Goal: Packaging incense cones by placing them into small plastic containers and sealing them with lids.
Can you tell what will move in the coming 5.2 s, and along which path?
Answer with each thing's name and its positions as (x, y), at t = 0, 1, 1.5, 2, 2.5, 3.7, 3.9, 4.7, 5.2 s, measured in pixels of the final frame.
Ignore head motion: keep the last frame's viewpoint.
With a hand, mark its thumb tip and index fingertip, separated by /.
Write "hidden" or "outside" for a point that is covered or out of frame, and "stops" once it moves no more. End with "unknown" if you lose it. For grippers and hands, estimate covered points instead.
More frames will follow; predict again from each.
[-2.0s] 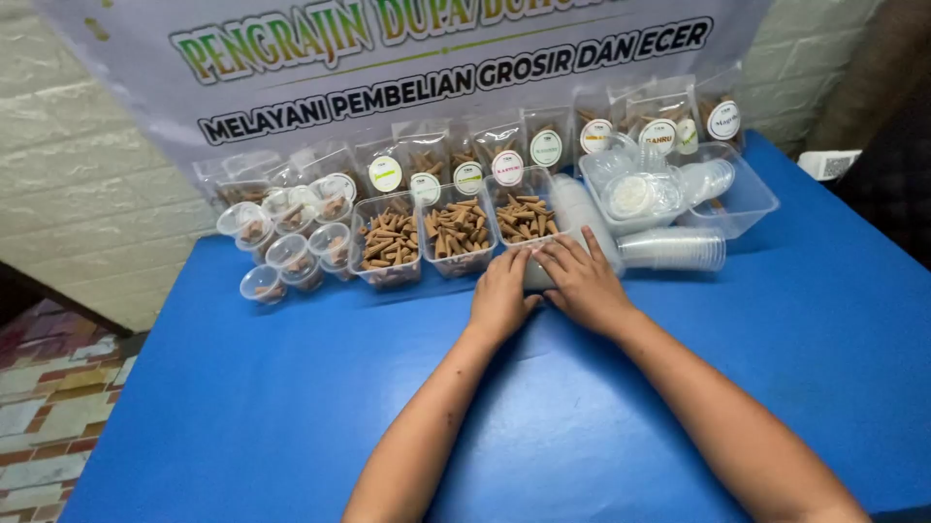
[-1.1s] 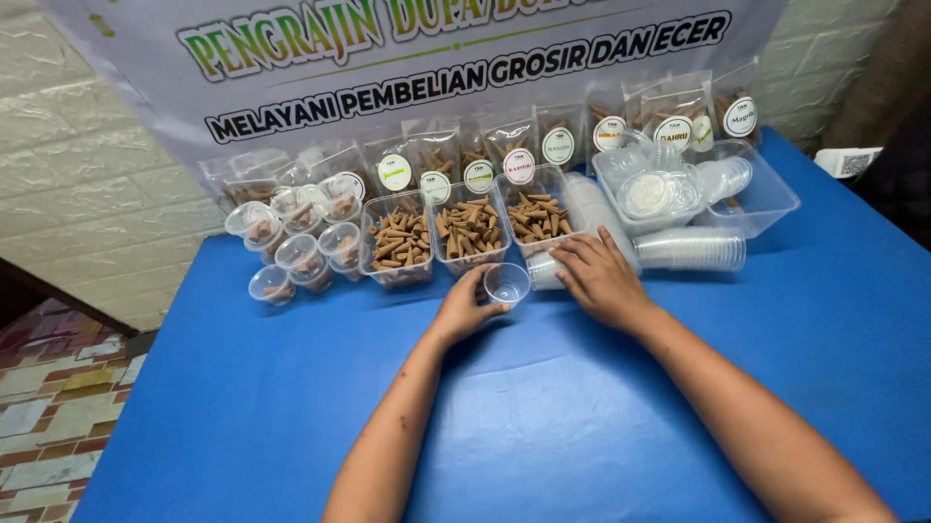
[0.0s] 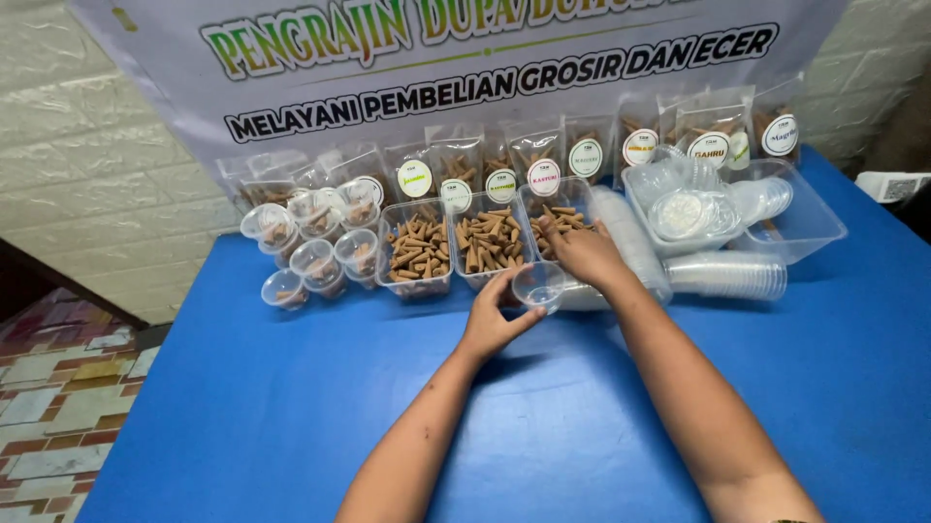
left hand: (548, 314)/(533, 266) (545, 308)/(526, 265) (540, 303)/(519, 261) (539, 301)/(520, 259) (539, 300)/(519, 258) (540, 302)/(520, 263) (540, 299)/(519, 264) (535, 294)/(514, 255) (535, 296)/(514, 256)
right hand: (534, 218)/(551, 257) (509, 280)/(540, 300) (545, 220)/(534, 253) (523, 232)/(545, 262) (529, 209)/(548, 253) (523, 288)/(514, 290) (524, 270)/(515, 272) (529, 228)/(544, 239) (527, 235)/(543, 252)

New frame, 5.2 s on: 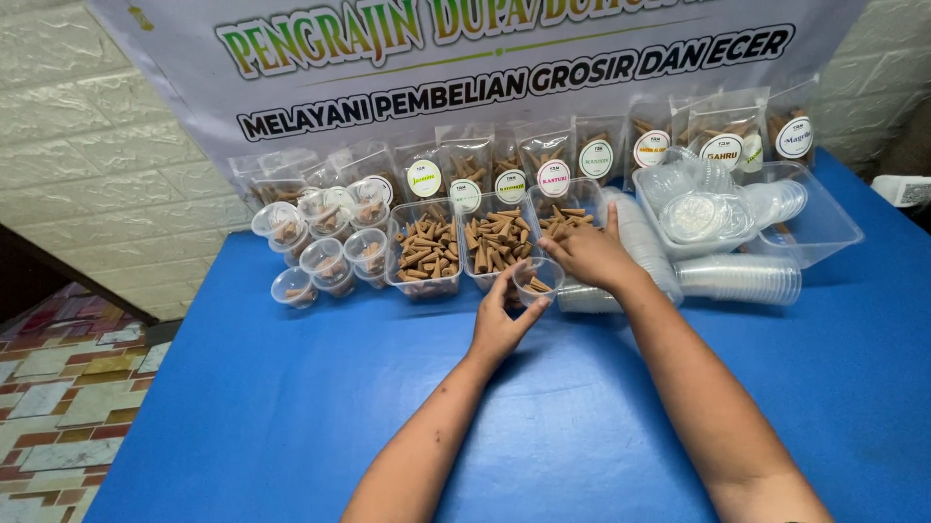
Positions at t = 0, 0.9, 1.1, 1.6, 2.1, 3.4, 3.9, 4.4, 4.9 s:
right hand: (540, 239)/(555, 256) (557, 247)/(567, 258) (566, 251)/(569, 253) (545, 268)/(543, 264) (542, 292)/(545, 286) (549, 243)/(574, 268) (543, 253)/(555, 276) (523, 286)/(550, 306) (537, 298)/(544, 244)

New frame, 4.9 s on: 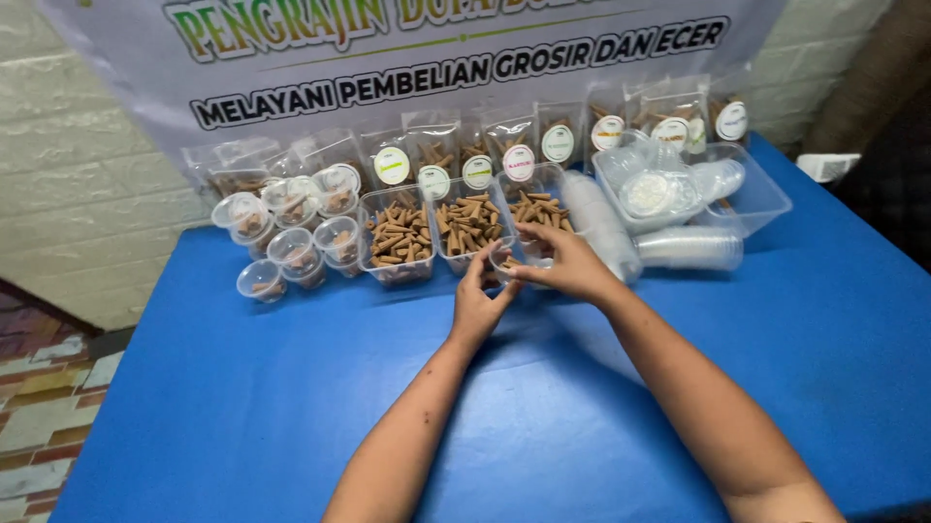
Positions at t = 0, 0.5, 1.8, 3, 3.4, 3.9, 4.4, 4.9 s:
small clear plastic cup: (508, 261) (664, 242) (757, 210) (772, 200) (644, 237) (497, 305) (502, 311) (502, 311)
round clear plastic lid: hidden hidden hidden (775, 162) (684, 196) (511, 255) (496, 250) (498, 260)
left hand: (523, 279)/(500, 239) (653, 269)/(631, 217) (738, 246)/(721, 194) (750, 235)/(725, 183) (627, 268)/(606, 207) (498, 329)/(480, 276) (488, 266)/(472, 254) (488, 273)/(493, 257)
right hand: (511, 275)/(515, 224) (641, 262)/(660, 202) (755, 139)/(705, 173) (785, 179)/(816, 171) (662, 204)/(693, 185) (524, 263)/(526, 243) (516, 256)/(516, 246) (508, 268)/(513, 234)

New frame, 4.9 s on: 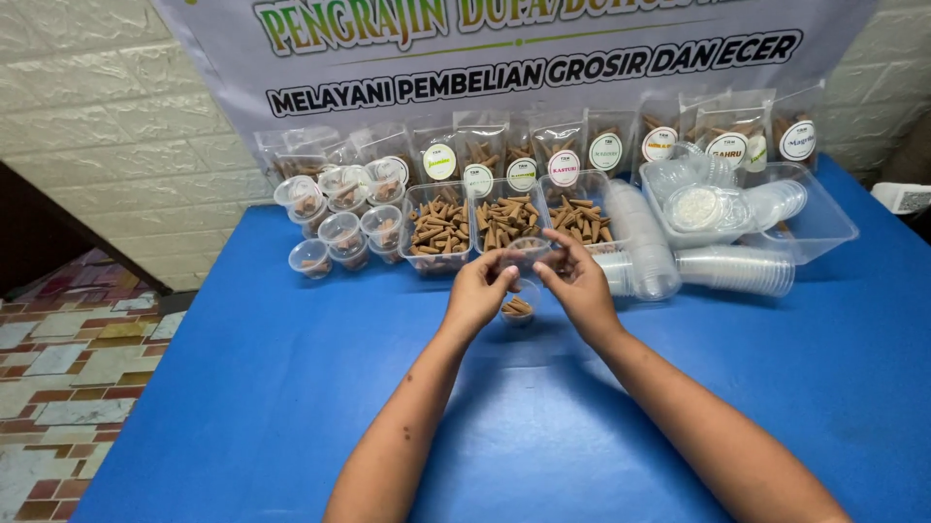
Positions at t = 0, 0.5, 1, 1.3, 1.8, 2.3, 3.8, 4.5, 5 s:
round clear plastic lid: (528, 257) (532, 274) (534, 271) (536, 272) (536, 270) (536, 268) (534, 264) (529, 267) (519, 275)
left hand: (517, 268)/(523, 254) (525, 271)/(526, 262) (532, 273)/(532, 270) (532, 272)/(530, 268) (534, 278)/(536, 264) (533, 270)/(531, 250) (529, 273)/(531, 249) (532, 275)/(534, 254) (522, 269)/(519, 263)
right hand: (537, 266)/(545, 233) (539, 265)/(542, 265) (542, 263)/(544, 261) (543, 263)/(545, 264) (542, 263)/(545, 260) (547, 256)/(549, 258) (547, 254)/(550, 254) (545, 256)/(548, 249) (527, 276)/(533, 259)

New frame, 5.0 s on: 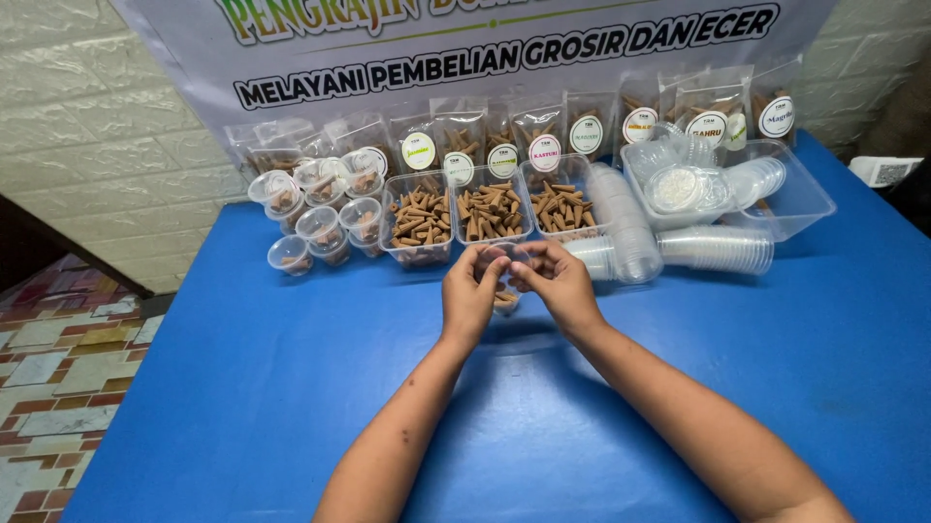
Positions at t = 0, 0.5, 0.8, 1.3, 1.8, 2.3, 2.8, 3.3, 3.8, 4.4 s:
small clear plastic cup: (506, 298) (506, 298) (502, 288) (504, 258) (513, 254) (509, 259) (511, 261) (513, 258) (516, 267) (515, 254)
round clear plastic lid: (502, 264) (512, 251) (567, 209) (507, 250) (514, 248) (509, 253) (512, 256) (513, 254) (517, 263) (516, 250)
left hand: (505, 257)/(502, 252) (528, 265)/(497, 232) (519, 318)/(486, 264) (526, 276)/(492, 225) (508, 253)/(499, 229) (486, 242)/(494, 240) (487, 246)/(489, 250) (491, 250)/(494, 252) (495, 246)/(499, 248) (500, 244)/(500, 238)
right hand: (511, 264)/(517, 247) (530, 245)/(534, 238) (585, 207)/(580, 199) (526, 248)/(530, 240) (532, 241)/(532, 246) (522, 251)/(519, 240) (526, 249)/(523, 241) (529, 248)/(524, 243) (530, 248)/(523, 245) (536, 243)/(529, 242)

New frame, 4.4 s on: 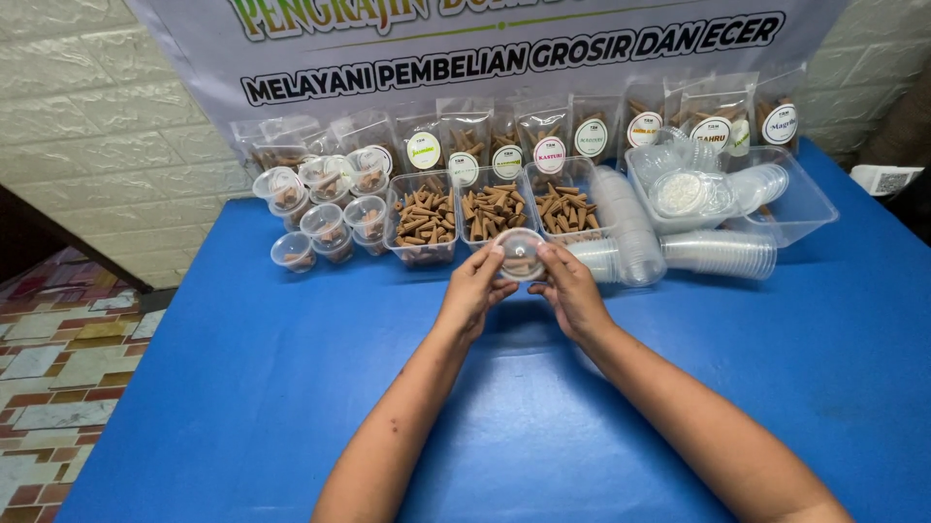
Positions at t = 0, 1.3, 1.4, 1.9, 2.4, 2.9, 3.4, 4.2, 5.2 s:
small clear plastic cup: (519, 257) (519, 254) (521, 258) (523, 257) (524, 256) (518, 255) (517, 258) (408, 221) (272, 231)
round clear plastic lid: (519, 253) (519, 248) (521, 253) (523, 252) (524, 251) (518, 251) (517, 255) (411, 217) (275, 225)
left hand: (505, 247)/(503, 241) (499, 247)/(502, 237) (497, 245)/(502, 239) (505, 247)/(505, 239) (500, 246)/(502, 234) (499, 247)/(500, 236) (495, 249)/(497, 243) (390, 229)/(386, 219) (257, 246)/(254, 232)
right hand: (540, 246)/(533, 245) (537, 249)/(529, 239) (542, 248)/(532, 242) (544, 245)/(532, 244) (549, 245)/(535, 235) (537, 252)/(529, 239) (539, 247)/(539, 237) (457, 207)/(431, 203) (303, 244)/(299, 226)

